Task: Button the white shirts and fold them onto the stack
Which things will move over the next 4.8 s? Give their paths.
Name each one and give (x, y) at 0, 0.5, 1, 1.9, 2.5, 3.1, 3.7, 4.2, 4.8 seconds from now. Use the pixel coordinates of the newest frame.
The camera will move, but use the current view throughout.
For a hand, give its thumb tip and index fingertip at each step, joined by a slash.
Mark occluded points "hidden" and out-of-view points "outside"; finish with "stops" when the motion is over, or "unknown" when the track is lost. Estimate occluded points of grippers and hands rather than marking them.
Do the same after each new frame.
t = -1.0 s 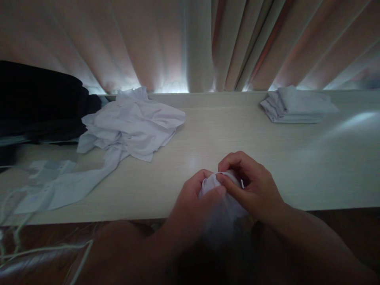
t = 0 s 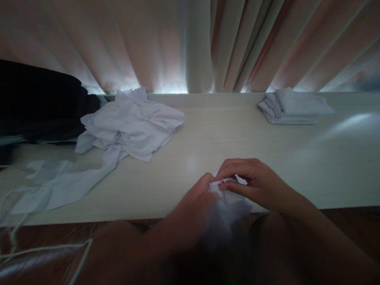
white button-up shirt: (228, 207) (220, 210) (217, 210) (212, 214) (210, 226) (213, 218) stops
left hand: (220, 190)/(223, 187) (218, 186)/(217, 189) (214, 183)/(213, 185) (210, 173)/(212, 176) (208, 178)/(210, 188) (210, 178)/(209, 192) (209, 176)/(212, 189) (212, 179)/(215, 187) (212, 180)/(215, 190)

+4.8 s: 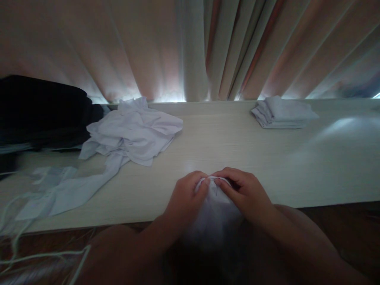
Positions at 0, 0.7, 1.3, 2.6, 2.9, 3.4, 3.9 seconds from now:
left hand: (209, 178)/(212, 188) (208, 180)/(208, 193) (209, 182)/(208, 193) (212, 186)/(212, 196) (212, 186)/(211, 198) (213, 190)/(213, 196) (206, 186)/(205, 193)
right hand: (216, 180)/(211, 181) (215, 183)/(211, 184) (216, 185)/(212, 184) (218, 189)/(217, 190) (217, 189)/(216, 190) (218, 194)/(220, 191) (219, 191)/(217, 183)

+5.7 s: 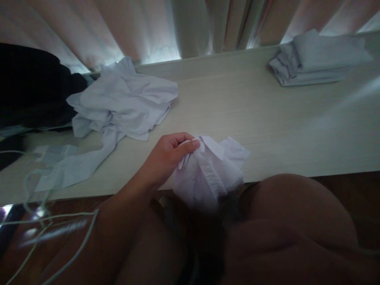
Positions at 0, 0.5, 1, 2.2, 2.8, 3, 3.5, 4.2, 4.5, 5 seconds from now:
white button-up shirt: (209, 174) (209, 174) (199, 168) (197, 163) (193, 169) (192, 169) (193, 169) (195, 174) stops
left hand: (201, 143)/(197, 153) (201, 142)/(196, 153) (189, 131)/(185, 141) (193, 132)/(189, 133) (191, 134)/(189, 138) (185, 131)/(181, 138) (186, 134)/(187, 138) (196, 140)/(192, 146) (193, 139)/(191, 144) (195, 140)/(193, 145)

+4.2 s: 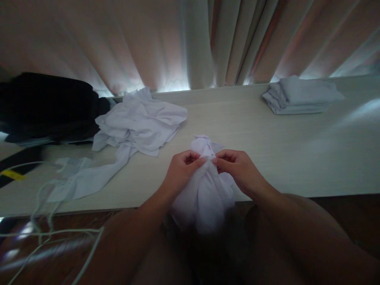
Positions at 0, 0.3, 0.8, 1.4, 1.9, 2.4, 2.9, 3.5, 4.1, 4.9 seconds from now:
right hand: (213, 160)/(213, 161) (211, 161)/(211, 162) (208, 163)/(208, 163) (209, 164)/(208, 163) (211, 162)/(207, 161) (211, 165)/(205, 161) stops

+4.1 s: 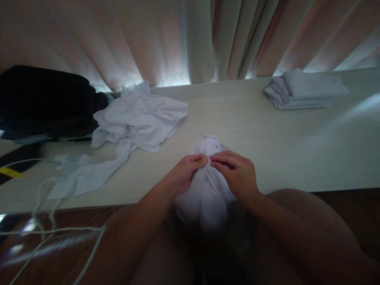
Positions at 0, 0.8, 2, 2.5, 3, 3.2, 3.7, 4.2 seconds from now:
left hand: (212, 161)/(210, 164) (210, 157)/(208, 161) (211, 162)/(212, 163) (209, 165)/(209, 165) (209, 167)/(207, 170) (210, 167)/(207, 170) (208, 171)/(206, 173) (209, 166)/(208, 169)

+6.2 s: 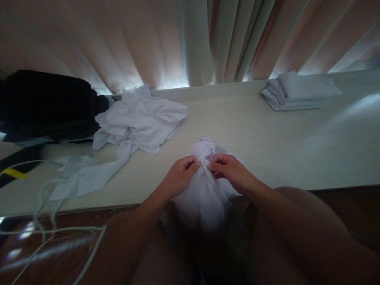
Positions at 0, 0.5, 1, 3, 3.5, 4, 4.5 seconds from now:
white button-up shirt: (204, 188) (205, 187) (203, 185) (206, 175) stops
left hand: (202, 162)/(196, 173) (199, 159)/(195, 169) (195, 156)/(193, 165) (195, 143)/(199, 146) (197, 153)/(192, 158) (203, 159)/(197, 164) (202, 157)/(198, 165)
right hand: (208, 167)/(213, 169) (207, 169)/(214, 170) (206, 179)/(212, 173) (210, 140)/(209, 142) (212, 162)/(213, 162) (206, 162)/(205, 161) (206, 165)/(205, 165)

